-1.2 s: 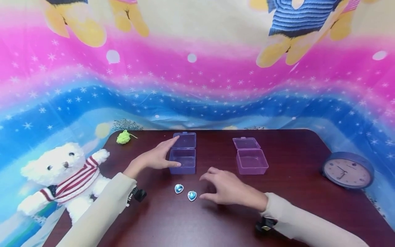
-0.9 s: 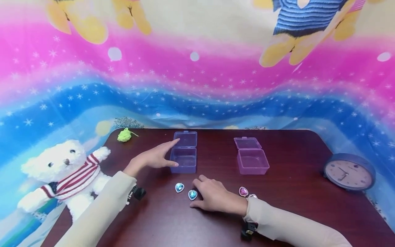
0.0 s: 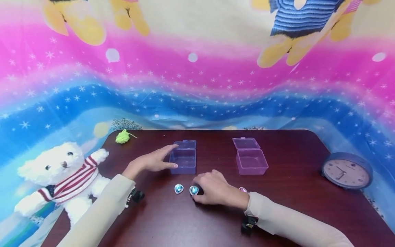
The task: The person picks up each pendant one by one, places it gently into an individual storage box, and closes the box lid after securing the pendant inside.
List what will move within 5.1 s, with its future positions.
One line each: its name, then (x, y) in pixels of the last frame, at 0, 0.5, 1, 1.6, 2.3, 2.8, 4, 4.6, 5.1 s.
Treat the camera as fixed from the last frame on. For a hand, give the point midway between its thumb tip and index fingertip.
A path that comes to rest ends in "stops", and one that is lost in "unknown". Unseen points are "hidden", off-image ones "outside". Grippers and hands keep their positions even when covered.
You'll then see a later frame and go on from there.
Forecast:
blue heart pendant: (194, 190) (196, 173) (194, 159) (189, 158) (189, 160) stops
right hand: (190, 191) (192, 175) (190, 160) (184, 160) (184, 161) (182, 160) (176, 190) (178, 191) (180, 190)

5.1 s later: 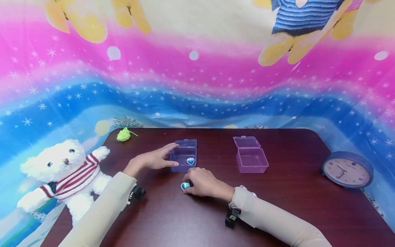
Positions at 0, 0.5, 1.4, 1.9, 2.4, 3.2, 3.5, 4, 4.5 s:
blue heart pendant: (185, 185) (186, 182) (185, 156) (180, 157) stops
right hand: (181, 188) (182, 184) (180, 157) (175, 159) (175, 159) (226, 168) (248, 188) (247, 196) (246, 193)

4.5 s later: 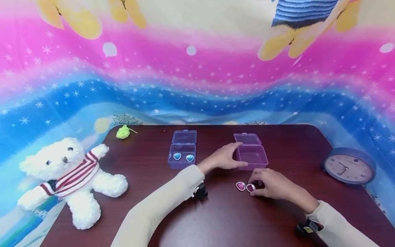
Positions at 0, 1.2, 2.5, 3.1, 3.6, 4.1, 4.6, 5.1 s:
pink heart pendant: (251, 187) (254, 188) (261, 156) (257, 156) (254, 159) stops
right hand: (246, 190) (249, 191) (256, 159) (252, 158) (251, 159) (251, 165) (236, 189) (236, 186)

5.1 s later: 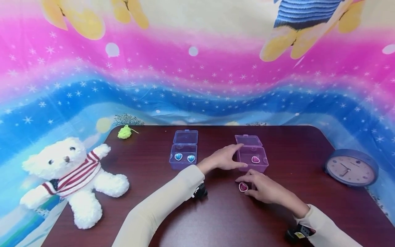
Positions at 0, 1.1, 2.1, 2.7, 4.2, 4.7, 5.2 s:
pink heart pendant: (243, 187) (244, 185) (243, 185) (246, 182) (251, 157) (247, 157) (246, 160)
right hand: (237, 187) (239, 187) (239, 186) (241, 183) (246, 159) (243, 159) (244, 154)

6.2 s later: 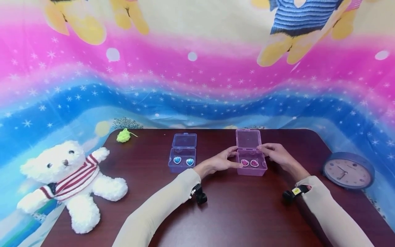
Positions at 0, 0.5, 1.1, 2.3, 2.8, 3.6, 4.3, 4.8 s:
left hand: (237, 155) (238, 155) (239, 157) (240, 157) (240, 157) (233, 150) (168, 156) (173, 155)
right hand: (253, 148) (259, 138) (261, 146) (260, 162) (259, 159) (253, 149) (193, 142) (190, 143)

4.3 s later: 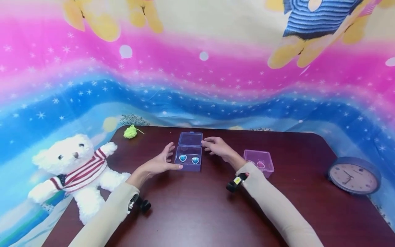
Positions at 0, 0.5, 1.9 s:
right hand: (200, 141) (196, 141) (194, 148)

